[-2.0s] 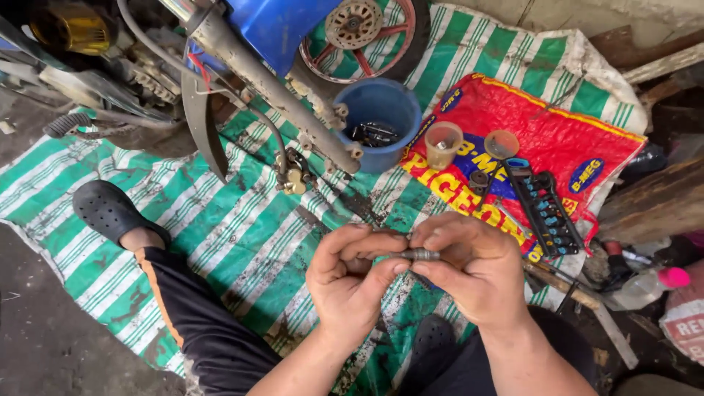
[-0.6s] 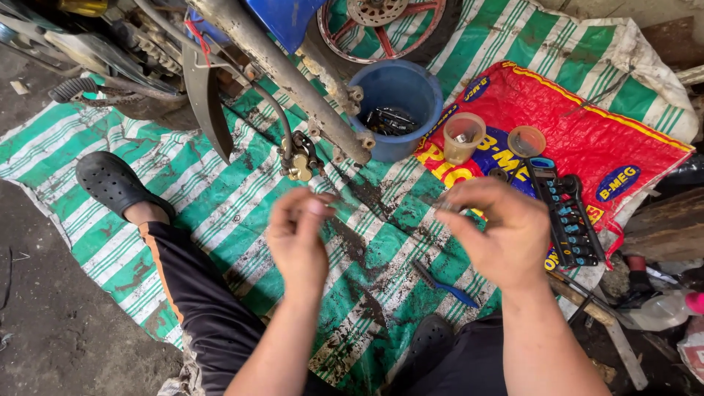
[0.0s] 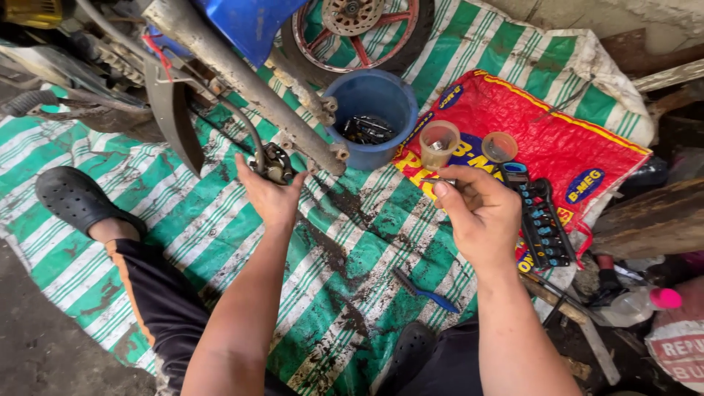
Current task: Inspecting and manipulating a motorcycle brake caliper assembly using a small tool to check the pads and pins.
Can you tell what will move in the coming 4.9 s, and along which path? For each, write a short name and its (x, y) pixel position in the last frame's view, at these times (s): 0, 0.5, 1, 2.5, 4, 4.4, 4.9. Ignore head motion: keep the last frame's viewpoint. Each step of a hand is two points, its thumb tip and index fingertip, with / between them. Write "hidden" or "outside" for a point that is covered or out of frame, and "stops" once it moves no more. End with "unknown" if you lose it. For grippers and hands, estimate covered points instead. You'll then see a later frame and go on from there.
brass-colored brake caliper: (274, 164) (273, 177) (284, 211) (279, 224) (268, 233) (286, 225) (285, 227)
small metal hex bit tool: (442, 181) (420, 180) (381, 189) (322, 262) (317, 268) (329, 253) (330, 256)
left hand: (306, 175)/(235, 155) (298, 182)/(245, 159) (294, 205)/(278, 182) (243, 218)/(296, 177) (245, 221)/(278, 198) (259, 223)/(281, 188) (261, 224)/(283, 184)
right hand: (439, 187)/(442, 174) (418, 189)/(419, 175) (383, 195)/(377, 187) (318, 262)/(314, 254) (316, 268)/(315, 262) (329, 256)/(333, 259) (330, 264)/(333, 259)

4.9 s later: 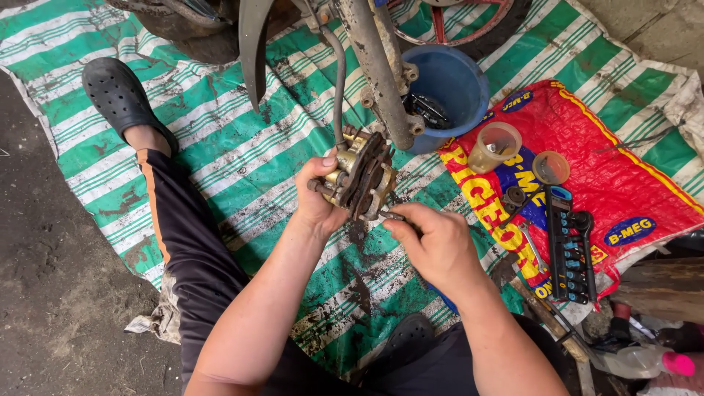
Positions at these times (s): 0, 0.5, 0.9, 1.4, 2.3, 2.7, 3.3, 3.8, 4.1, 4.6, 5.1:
brass-colored brake caliper: (359, 174) (356, 175) (357, 177) (350, 179) (333, 184) (338, 186) (352, 186) (353, 186) (349, 184) stops
small metal hex bit tool: (392, 216) (380, 218) (385, 219) (377, 223) (382, 202) (383, 200) (392, 202) (385, 201) (381, 201) stops
left hand: (332, 165)/(359, 131) (330, 169)/(356, 135) (331, 168)/(356, 137) (320, 169)/(354, 138) (308, 170)/(355, 145) (301, 171)/(354, 147) (320, 177)/(350, 149) (330, 183)/(352, 147) (327, 180)/(351, 145) (322, 191)/(343, 154) (324, 185)/(347, 152)
right hand: (392, 223)/(393, 219) (386, 221)/(382, 217) (385, 220)/(384, 234) (375, 227)/(382, 227) (389, 207)/(387, 220) (386, 204)/(387, 216) (393, 204)/(398, 204) (396, 205)/(388, 225) (390, 203)/(383, 220) (378, 213)/(381, 212) (385, 206)/(378, 229)

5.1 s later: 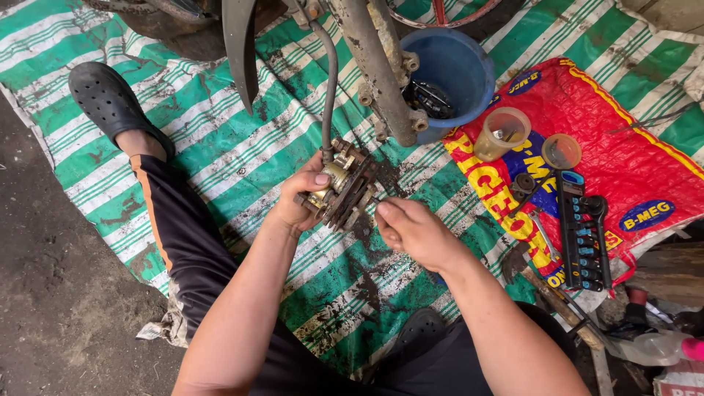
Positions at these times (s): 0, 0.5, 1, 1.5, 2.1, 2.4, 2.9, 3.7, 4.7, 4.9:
brass-colored brake caliper: (345, 185) (344, 183) (338, 186) (337, 174) (337, 163) (336, 162) (353, 169) (342, 190) (340, 186) (332, 185)
small metal hex bit tool: (377, 201) (377, 199) (376, 205) (376, 191) (373, 176) (373, 175) (396, 178) (387, 199) (376, 194) (364, 197)
left hand: (322, 185)/(344, 148) (321, 180)/(348, 142) (315, 182)/(343, 145) (321, 182)/(345, 139) (326, 162)/(336, 132) (324, 164)/(333, 133) (327, 170)/(349, 141) (314, 186)/(339, 148) (311, 191)/(333, 149) (313, 195)/(322, 143)
right hand: (386, 203)/(380, 227) (387, 200)/(374, 226) (377, 206)/(377, 215) (448, 187)/(455, 183) (536, 241)/(550, 244) (596, 259)/(600, 254) (478, 214)/(481, 218) (383, 205)/(387, 200) (381, 195)/(381, 213) (371, 203)/(368, 216)

